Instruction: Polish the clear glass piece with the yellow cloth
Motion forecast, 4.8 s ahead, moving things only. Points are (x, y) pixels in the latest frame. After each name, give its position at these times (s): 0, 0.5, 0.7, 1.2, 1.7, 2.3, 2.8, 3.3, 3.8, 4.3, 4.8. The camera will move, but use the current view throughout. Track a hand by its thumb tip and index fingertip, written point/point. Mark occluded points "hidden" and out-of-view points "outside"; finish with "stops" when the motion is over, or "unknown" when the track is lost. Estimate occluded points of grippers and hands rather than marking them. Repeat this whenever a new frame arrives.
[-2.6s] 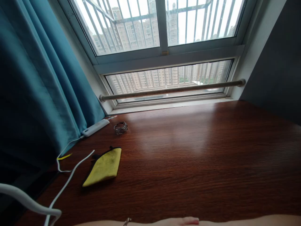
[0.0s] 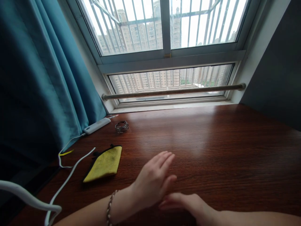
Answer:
yellow cloth with black trim: (104, 164) (100, 164) (109, 165) (137, 162) (175, 153) (178, 153) (182, 156) (193, 156) (187, 151) (187, 153) (189, 158)
clear faceted glass dish: (122, 127) (122, 127) (122, 127) (122, 127) (122, 127) (122, 127) (138, 125) (184, 142) (178, 136) (183, 141) (184, 145)
left hand: (171, 179)/(173, 161) (128, 149)/(125, 148) (125, 150)/(122, 150) (151, 150)/(149, 153) (153, 124)/(152, 124) (121, 127)/(122, 129) (136, 124)/(137, 124) (183, 145)/(183, 142) (177, 139)/(173, 140) (187, 152)/(178, 143) (191, 161)/(184, 135)

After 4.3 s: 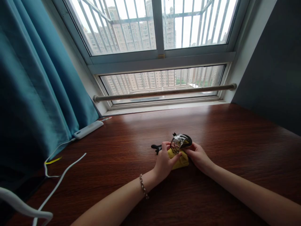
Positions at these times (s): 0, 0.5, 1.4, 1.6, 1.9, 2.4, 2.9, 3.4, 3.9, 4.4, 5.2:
yellow cloth with black trim: (181, 156) (183, 159) (179, 164) (181, 164) (183, 164) (179, 165) (184, 164) (181, 166) (179, 166) (183, 165) (179, 166)
clear faceted glass dish: (177, 143) (179, 147) (179, 149) (182, 150) (182, 150) (178, 152) (179, 150) (180, 151) (176, 151) stops
left hand: (181, 154)/(172, 145) (186, 162)/(179, 137) (180, 152)/(183, 147) (182, 157)/(184, 147) (187, 165)/(180, 137) (177, 148)/(183, 143) (186, 165)/(179, 138) (180, 153)/(184, 146) (179, 150)/(181, 150) (183, 159)/(182, 144) (174, 145)/(182, 141)
right hand: (183, 149)/(181, 143) (184, 148)/(184, 146) (182, 151)/(181, 147) (185, 148)/(184, 150) (186, 146)/(187, 154) (181, 153)/(181, 152) (184, 147)/(185, 154) (183, 149)/(184, 153) (181, 150)/(181, 153) (184, 146)/(187, 155) (182, 150)/(183, 155)

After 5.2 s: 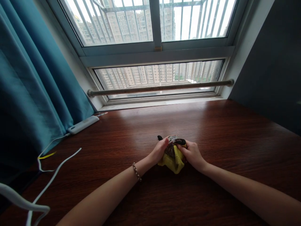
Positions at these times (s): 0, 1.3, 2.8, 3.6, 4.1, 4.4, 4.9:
yellow cloth with black trim: (174, 159) (175, 155) (177, 145) stops
left hand: (169, 139)/(177, 136) (162, 132)/(173, 137) (167, 133)/(176, 138) stops
right hand: (177, 144)/(178, 149) (185, 138)/(183, 141) (168, 164)/(170, 142) (170, 168)/(167, 150) (170, 162)/(170, 142) (177, 161)/(169, 149) (172, 162)/(168, 148)

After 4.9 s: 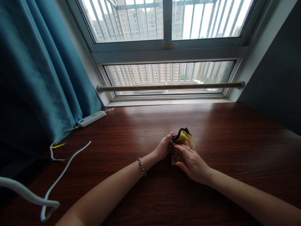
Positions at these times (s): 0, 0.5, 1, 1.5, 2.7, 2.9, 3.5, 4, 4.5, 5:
yellow cloth with black trim: (182, 144) (184, 145) (180, 150) (182, 149) (180, 153) (181, 153) (180, 152) (180, 152) (180, 150) (180, 153)
clear faceted glass dish: (174, 146) (175, 145) (170, 134) (177, 137) (175, 144) (178, 141) (178, 134) (176, 131) (171, 135) (175, 142)
left hand: (173, 132)/(182, 139) (174, 132)/(183, 140) (161, 127)/(172, 129) (174, 139)/(176, 134) (170, 134)/(179, 138) (173, 138)/(179, 137) (175, 139)/(176, 130) (171, 133)/(175, 129) (163, 127)/(172, 130) (170, 131)/(178, 135)
right hand: (178, 162)/(175, 147) (179, 157)/(179, 154) (183, 153)/(182, 138) (181, 153)/(187, 134) (183, 153)/(184, 136) (186, 147)/(188, 132) (187, 146)/(190, 131) (187, 147)/(188, 131) (182, 157)/(178, 139) (183, 154)/(184, 135)

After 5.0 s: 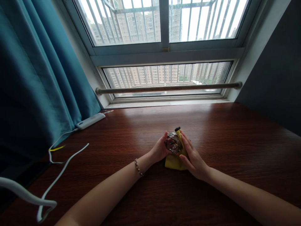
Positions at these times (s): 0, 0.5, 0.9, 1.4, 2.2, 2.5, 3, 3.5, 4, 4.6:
clear faceted glass dish: (173, 143) (176, 143) (176, 139) (174, 144) (179, 143) (177, 140) (177, 143) (179, 145) stops
left hand: (168, 132)/(176, 136) (178, 147)/(179, 136) (181, 150)/(180, 140) (181, 147)/(176, 144) (183, 154)/(178, 139) (181, 151)/(176, 136) (183, 153)/(180, 135) (183, 158)/(181, 139) (184, 158)/(182, 136) (183, 154)/(181, 145)
right hand: (180, 155)/(181, 135) (181, 152)/(180, 136) (185, 145)/(185, 132) (183, 153)/(180, 137) (186, 143)/(185, 132) (185, 149)/(186, 133) (184, 149)/(181, 136) (184, 150)/(181, 136) (185, 145)/(181, 136) (182, 154)/(179, 140)

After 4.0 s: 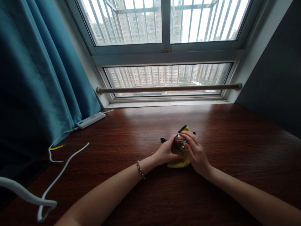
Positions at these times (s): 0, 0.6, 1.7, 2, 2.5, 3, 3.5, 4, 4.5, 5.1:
yellow cloth with black trim: (182, 154) (180, 152) (182, 152) (183, 155) (182, 153) (183, 149) (183, 156) (183, 147) (187, 150) (184, 146)
clear faceted glass dish: (180, 144) (180, 145) (181, 144) (185, 143) (183, 146) (178, 146) (185, 145) (176, 151) (179, 150) (174, 149)
left hand: (184, 158)/(182, 136) (183, 153)/(181, 145) (182, 152)/(182, 137) (183, 155)/(182, 138) (183, 155)/(182, 140) (182, 150)/(178, 139) (179, 149)/(181, 138) (178, 150)/(179, 144) (182, 167)/(182, 139) (183, 163)/(182, 142)
right hand: (186, 145)/(182, 136) (182, 154)/(180, 140) (184, 150)/(181, 137) (195, 136)/(187, 135) (190, 153)/(183, 141) (179, 161)/(177, 144) (194, 139)/(187, 139) (179, 162)/(175, 143) (185, 147)/(180, 136) (180, 157)/(173, 144)

